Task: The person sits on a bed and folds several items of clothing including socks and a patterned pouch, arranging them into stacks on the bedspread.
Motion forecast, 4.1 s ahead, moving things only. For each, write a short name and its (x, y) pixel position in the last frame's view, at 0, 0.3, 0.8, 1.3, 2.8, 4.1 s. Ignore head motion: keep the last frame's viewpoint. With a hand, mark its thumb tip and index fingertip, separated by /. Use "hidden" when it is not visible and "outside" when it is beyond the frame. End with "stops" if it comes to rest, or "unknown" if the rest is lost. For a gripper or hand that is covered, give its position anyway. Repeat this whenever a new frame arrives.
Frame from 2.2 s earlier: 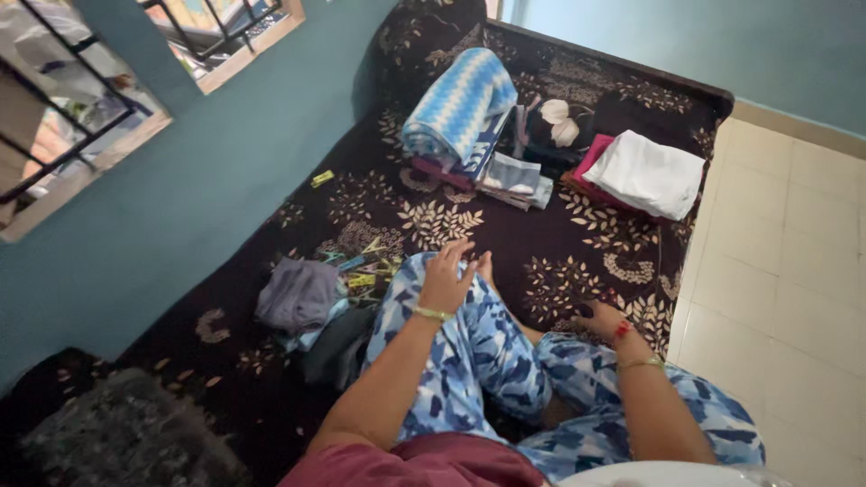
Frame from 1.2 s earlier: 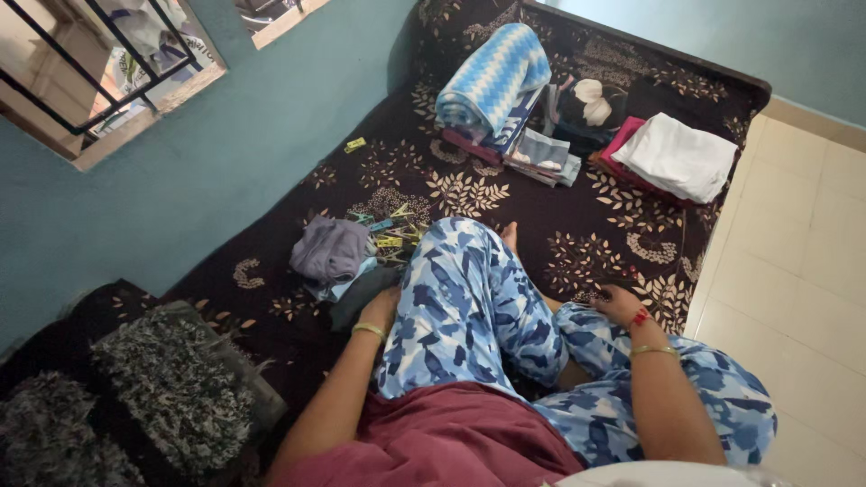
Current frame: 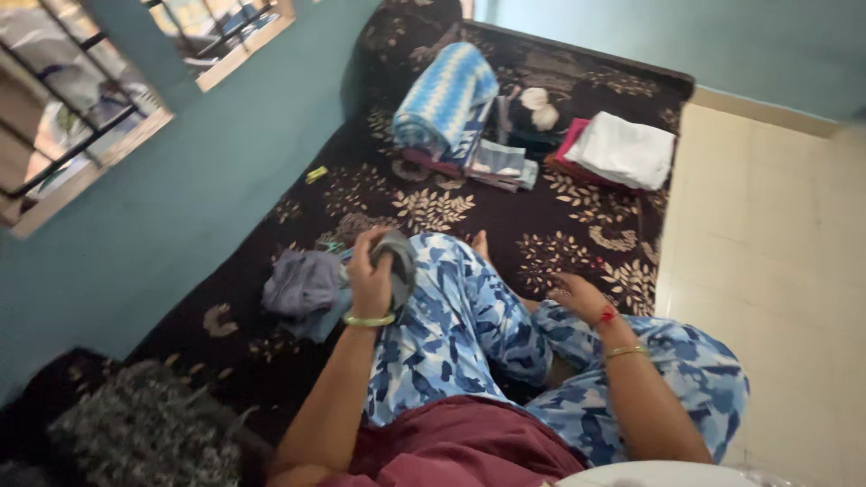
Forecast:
dark grey underwear: (394, 268) (550, 233) (561, 286) (563, 287) (583, 278) (562, 266)
left hand: (387, 251)/(382, 233) (532, 212)/(531, 189) (541, 274)/(539, 258) (550, 272)/(550, 256) (546, 272)/(558, 256) (537, 238)/(553, 230)
right hand: (550, 296)/(551, 275) (580, 286)/(582, 267) (581, 287)/(584, 275) (571, 305)/(579, 293) (572, 290)/(577, 271) (576, 284)/(582, 269)

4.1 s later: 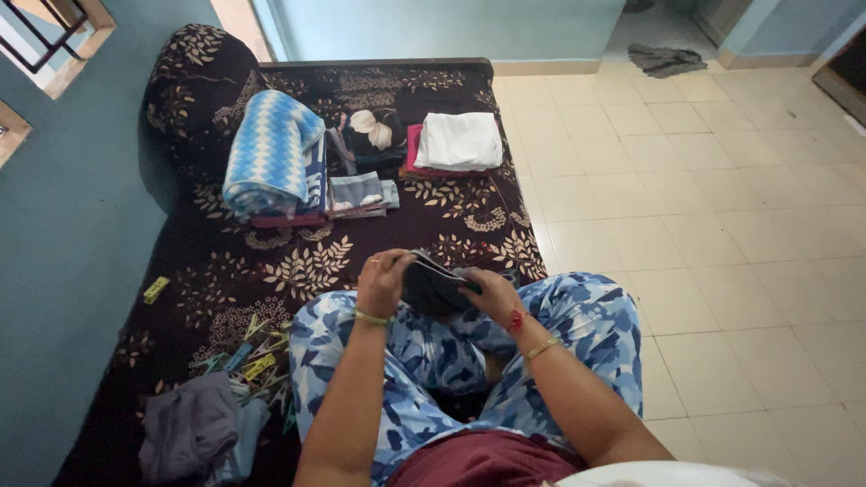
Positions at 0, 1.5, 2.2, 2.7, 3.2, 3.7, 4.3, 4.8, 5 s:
dark grey underwear: (436, 285) (430, 282) (449, 274) (449, 267) (452, 280) (451, 284) (452, 282) (445, 274) (446, 271)
left hand: (403, 267)/(413, 254) (381, 250)/(380, 242) (377, 258)/(373, 249) (399, 245)/(392, 246) (440, 281)/(440, 279) (443, 279)/(444, 271) (440, 274)/(444, 270) (434, 271)/(433, 259) (427, 268)/(428, 255)
right hand: (459, 289)/(457, 273) (480, 311)/(475, 290) (526, 252)/(530, 247) (492, 242)/(501, 242) (457, 276)/(466, 269) (455, 277)/(461, 270) (452, 281)/(456, 270) (457, 274)/(454, 262) (465, 267)/(464, 248)

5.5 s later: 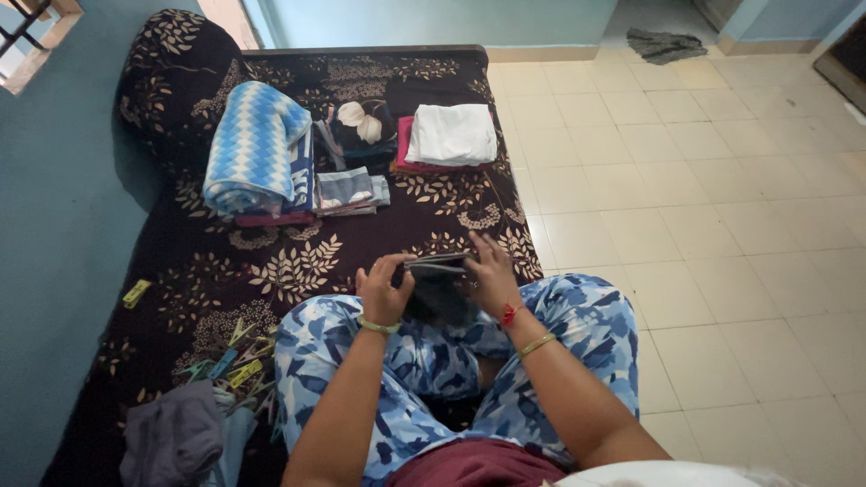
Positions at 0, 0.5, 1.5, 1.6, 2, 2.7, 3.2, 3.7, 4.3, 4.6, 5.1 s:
dark grey underwear: (438, 288) (432, 268) (424, 158) (433, 173) (444, 218) (425, 243) (439, 230) (435, 237) (439, 235) (446, 233) (451, 238)
left hand: (411, 274)/(412, 261) (389, 260)/(393, 244) (386, 180)/(391, 170) (390, 201)/(396, 189) (431, 263)/(434, 235) (412, 209)/(410, 209) (397, 206)/(402, 204) (399, 236)/(387, 230) (408, 228)/(396, 223) (434, 246)/(424, 233) (437, 244)/(444, 236)
right hand: (465, 280)/(464, 264) (478, 246)/(475, 238) (461, 188)/(464, 182) (464, 210)/(465, 205) (453, 245)/(452, 235) (458, 260)/(454, 250) (490, 211)/(488, 207) (447, 257)/(445, 231) (444, 249)/(443, 237) (440, 254)/(442, 238) (454, 236)/(454, 232)

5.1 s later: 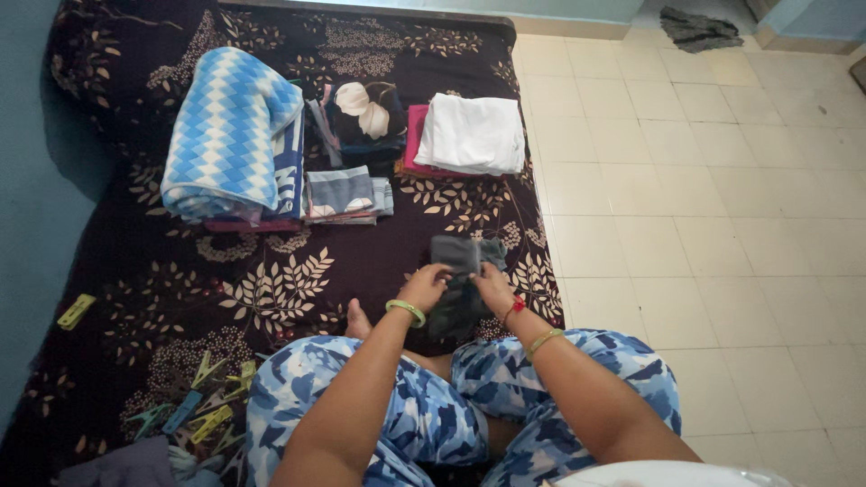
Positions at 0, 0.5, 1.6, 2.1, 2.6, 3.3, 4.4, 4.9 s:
dark grey underwear: (460, 277) (469, 276) (474, 267) (469, 275) (461, 260) (408, 145) (344, 181) (353, 185)
left hand: (443, 285)/(452, 274) (449, 290)/(433, 269) (470, 307)/(468, 277) (452, 272)/(457, 261) (443, 254)/(423, 245) (327, 197)/(319, 194) (322, 203)/(322, 197) (357, 222)/(354, 218)
right hand: (464, 274)/(463, 268) (490, 267)/(491, 258) (467, 272)/(477, 266) (481, 258)/(474, 258) (464, 264)/(453, 253) (379, 171)/(376, 154) (313, 194)/(308, 190) (438, 368)/(438, 339)

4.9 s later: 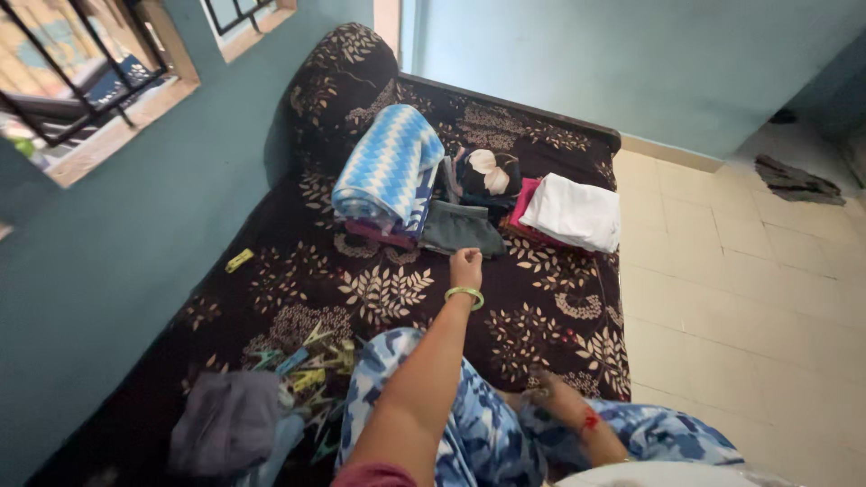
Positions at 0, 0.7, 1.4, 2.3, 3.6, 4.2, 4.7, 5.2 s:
light blue underwear: (284, 440) (284, 440) (340, 355) (510, 371) (555, 348) (532, 325) (531, 327) (553, 318)
left hand: (481, 249)/(478, 246) (363, 405)/(359, 395) (336, 415)/(321, 401) (522, 388)/(524, 383) (567, 329)/(567, 319) (528, 359)/(533, 345) (511, 355)/(517, 341) (529, 286)/(519, 280)
right hand: (521, 390)/(524, 367) (518, 417)/(517, 407) (525, 425)/(530, 413) (576, 416)/(569, 397) (642, 341)/(638, 338) (592, 365)/(583, 358) (593, 368)/(587, 359) (635, 323)/(637, 322)

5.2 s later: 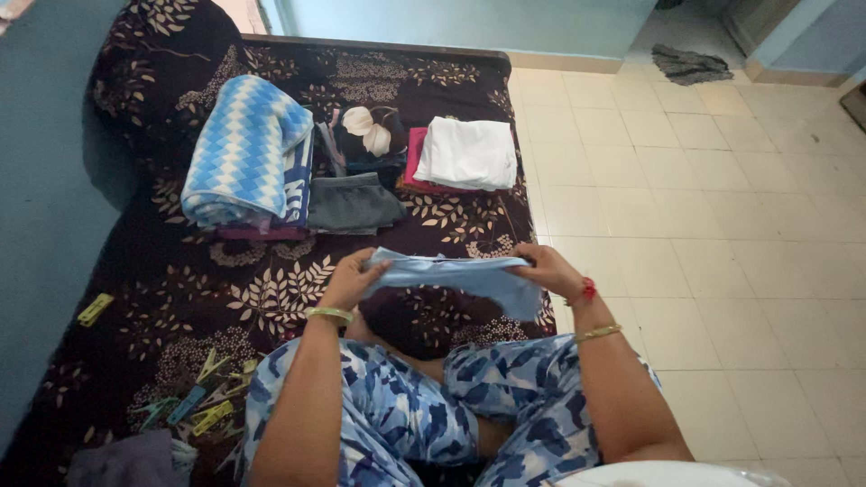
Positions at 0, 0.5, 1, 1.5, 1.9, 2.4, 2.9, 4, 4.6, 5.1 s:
light blue underwear: (453, 275) (449, 244) (445, 273) (446, 281) (445, 272) (447, 269) (448, 271) (436, 257) (434, 245) (432, 244)
left hand: (391, 264)/(385, 257) (371, 232)/(367, 227) (378, 296)/(382, 290) (380, 274)/(379, 268) (381, 257)/(377, 254) (428, 282)/(421, 251) (437, 301)/(429, 265) (449, 264)/(432, 250) (413, 238)/(439, 249) (413, 232)/(421, 231)
right hand: (509, 270)/(512, 268) (521, 233)/(522, 225) (511, 298)/(504, 288) (501, 276)/(500, 274) (497, 251)/(496, 249) (471, 291)/(471, 252) (478, 292)/(492, 257) (472, 248)/(458, 248) (453, 249)/(433, 241) (464, 247)/(443, 245)

